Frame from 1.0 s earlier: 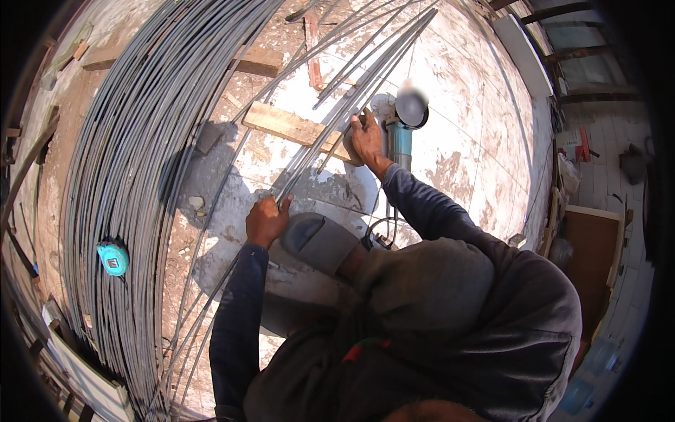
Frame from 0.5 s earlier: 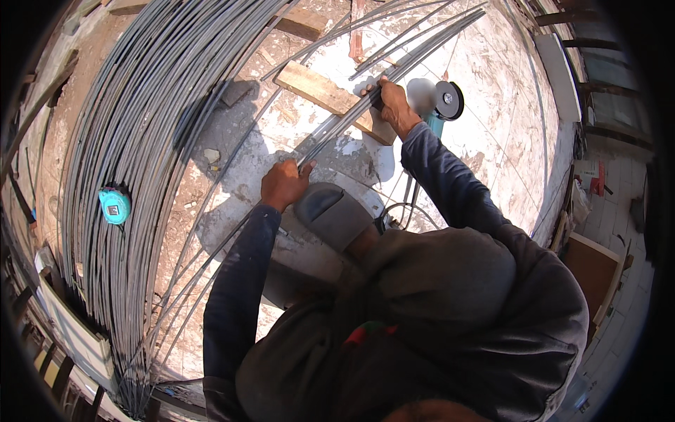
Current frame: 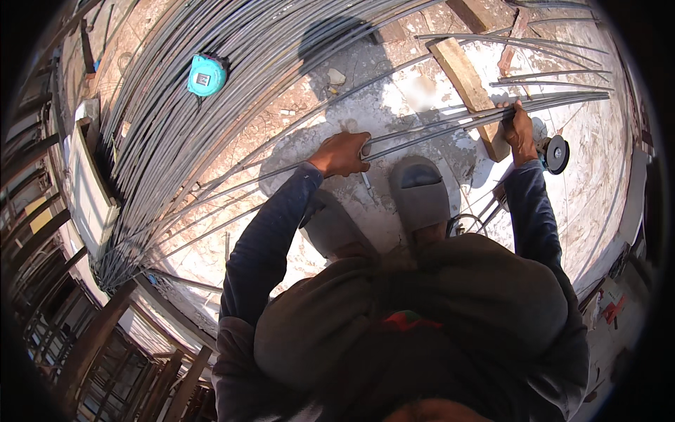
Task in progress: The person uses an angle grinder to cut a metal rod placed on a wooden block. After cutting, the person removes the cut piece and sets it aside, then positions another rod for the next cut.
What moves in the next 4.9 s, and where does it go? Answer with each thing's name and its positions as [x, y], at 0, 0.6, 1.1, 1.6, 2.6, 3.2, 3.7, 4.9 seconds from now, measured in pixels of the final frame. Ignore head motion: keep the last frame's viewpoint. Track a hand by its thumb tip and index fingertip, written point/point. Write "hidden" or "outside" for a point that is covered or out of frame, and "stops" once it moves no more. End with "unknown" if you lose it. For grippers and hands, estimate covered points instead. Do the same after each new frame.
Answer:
small bunch of thin steel rods: [427, 131] [383, 147] [409, 135] [428, 125] [434, 118] [437, 120] [399, 135] [470, 112]
left hand: [368, 167]/[367, 146] [303, 189]/[295, 184] [294, 184]/[280, 193] [317, 167]/[300, 163] [326, 161]/[308, 160] [328, 166]/[311, 161] [334, 164]/[321, 155] [325, 165]/[313, 158]
right hand: [516, 101]/[508, 101] [516, 107]/[511, 107] [516, 98]/[507, 98] [531, 94]/[523, 92] [487, 147]/[509, 133] [480, 145]/[504, 139] [394, 185]/[392, 178] [463, 183]/[435, 164]

